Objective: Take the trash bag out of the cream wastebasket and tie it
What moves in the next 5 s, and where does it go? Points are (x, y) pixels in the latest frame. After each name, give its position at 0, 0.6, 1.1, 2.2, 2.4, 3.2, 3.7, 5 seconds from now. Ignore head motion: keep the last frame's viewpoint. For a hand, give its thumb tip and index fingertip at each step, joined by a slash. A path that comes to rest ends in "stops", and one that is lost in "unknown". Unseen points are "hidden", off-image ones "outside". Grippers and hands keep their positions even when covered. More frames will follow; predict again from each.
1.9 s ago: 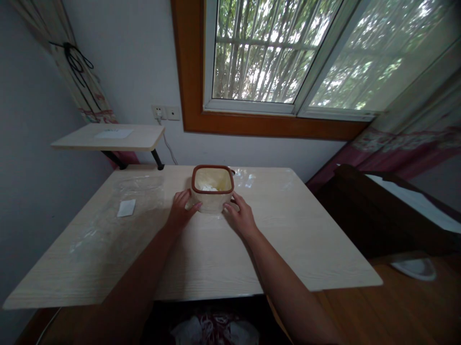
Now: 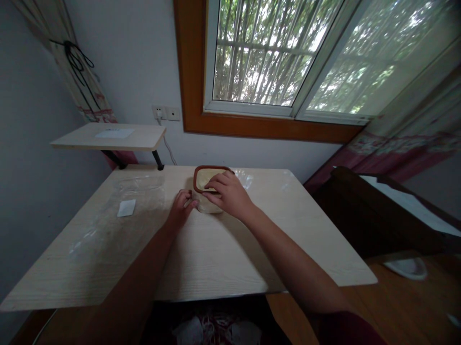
red-brown rim ring: (214, 179) (213, 179) (213, 179) (213, 175) (214, 174) (239, 170) (254, 188) (251, 201)
right hand: (204, 195)/(205, 191) (202, 194)/(204, 193) (202, 193)/(204, 193) (211, 184)/(210, 184) (213, 182)/(212, 183) (242, 181)/(240, 181) (250, 200)/(249, 199) (247, 213)/(245, 211)

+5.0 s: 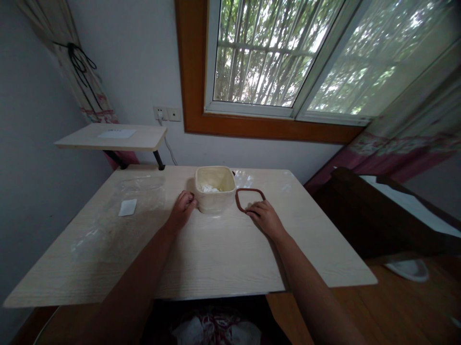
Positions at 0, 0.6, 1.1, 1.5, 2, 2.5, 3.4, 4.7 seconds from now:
clear plastic trash bag: (214, 187) (214, 187) (214, 187) (214, 187) (215, 191) (214, 193) (212, 196) (211, 196)
left hand: (196, 201)/(194, 204) (194, 200)/(193, 199) (191, 201)/(191, 184) (195, 201)/(198, 185) (208, 198)/(203, 203) (201, 198)/(202, 186) (204, 220)/(191, 180) unknown
right hand: (247, 212)/(245, 211) (249, 210)/(248, 203) (245, 205)/(245, 191) (227, 199)/(232, 182) (227, 207)/(228, 201) (228, 210)/(230, 205) (223, 215)/(236, 190) (222, 216)/(235, 190)

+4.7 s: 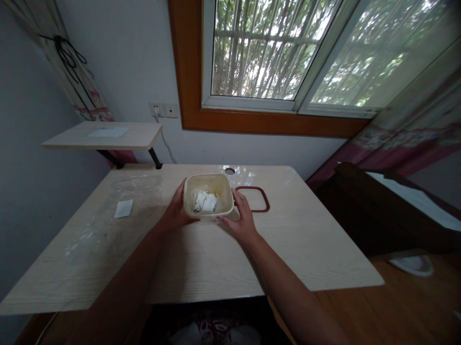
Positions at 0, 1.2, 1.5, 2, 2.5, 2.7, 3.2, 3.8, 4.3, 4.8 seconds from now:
clear plastic trash bag: (207, 196) (207, 194) (207, 194) (206, 193) (206, 193) (205, 193) (203, 191) (200, 189) stops
right hand: (219, 217)/(233, 190) (218, 215)/(231, 189) (218, 215)/(231, 189) (221, 213)/(233, 189) (226, 211)/(231, 195) (227, 210)/(230, 195) (226, 210)/(226, 195) (213, 194)/(214, 169) (207, 208)/(209, 169) (205, 207)/(208, 168)

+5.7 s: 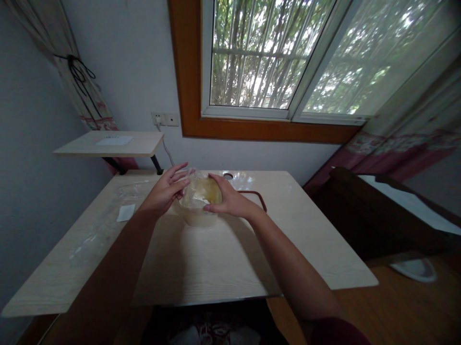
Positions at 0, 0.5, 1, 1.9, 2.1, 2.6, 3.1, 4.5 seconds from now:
left hand: (190, 181)/(188, 164) (190, 188)/(188, 164) (179, 185)/(177, 163) (182, 184)/(182, 183) (181, 184)/(182, 181) (182, 185)/(183, 179) (181, 186)/(184, 179) (178, 196)/(179, 196)
right hand: (204, 210)/(208, 174) (204, 210)/(211, 173) (215, 198)/(220, 173) (219, 201)/(222, 191) (220, 200)/(223, 190) (233, 191)/(235, 180) (239, 188)/(242, 178) (239, 195)/(239, 194)

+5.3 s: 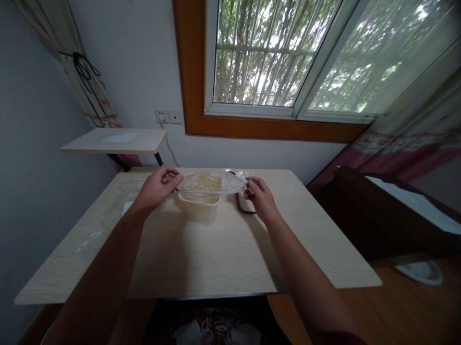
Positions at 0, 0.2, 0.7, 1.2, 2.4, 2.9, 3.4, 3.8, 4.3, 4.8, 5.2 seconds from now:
clear plastic trash bag: (209, 185) (209, 185) (209, 182) (210, 177) (210, 181) (209, 180) (209, 179) (210, 174) (212, 173) (208, 171) (205, 171)
left hand: (182, 177)/(179, 176) (192, 180)/(188, 179) (187, 168)/(185, 168) (181, 163)/(181, 155) (187, 167)/(180, 169) (182, 159)/(176, 161) (183, 172)/(181, 171) (194, 164)/(191, 163) (205, 175)/(203, 161) (205, 170)/(202, 167) (198, 163)/(196, 165)
right hand: (249, 182)/(247, 181) (242, 182)/(241, 183) (245, 180)/(245, 181) (249, 177)/(251, 172) (247, 183)/(250, 184) (250, 178)/(255, 176) (247, 184)/(247, 181) (240, 176)/(239, 175) (226, 169)/(220, 167) (221, 178)/(211, 177) (221, 179)/(220, 179)

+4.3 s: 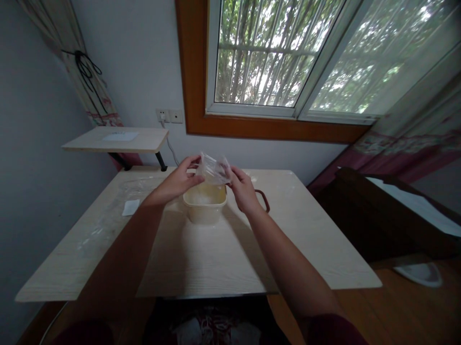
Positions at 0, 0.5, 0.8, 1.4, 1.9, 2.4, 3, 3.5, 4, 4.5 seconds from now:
clear plastic trash bag: (212, 172) (208, 171) (205, 171) (206, 170) (206, 172) (206, 171) (205, 171) (202, 172) (197, 173) (195, 180)
left hand: (205, 174)/(204, 161) (206, 169)/(203, 167) (198, 163)/(196, 164) (207, 174)/(193, 159) (192, 165)/(194, 162) (186, 163)/(182, 159) (210, 183)/(192, 148) (208, 174)/(198, 152) (198, 163)/(196, 157) (175, 152)/(174, 156)
right hand: (226, 169)/(221, 166) (221, 178)/(212, 177) (222, 179)/(221, 178) (226, 175)/(221, 170) (235, 174)/(232, 166) (236, 173)/(236, 162) (223, 176)/(218, 162) (225, 175)/(218, 169) (208, 186)/(208, 188) (212, 187)/(210, 180)

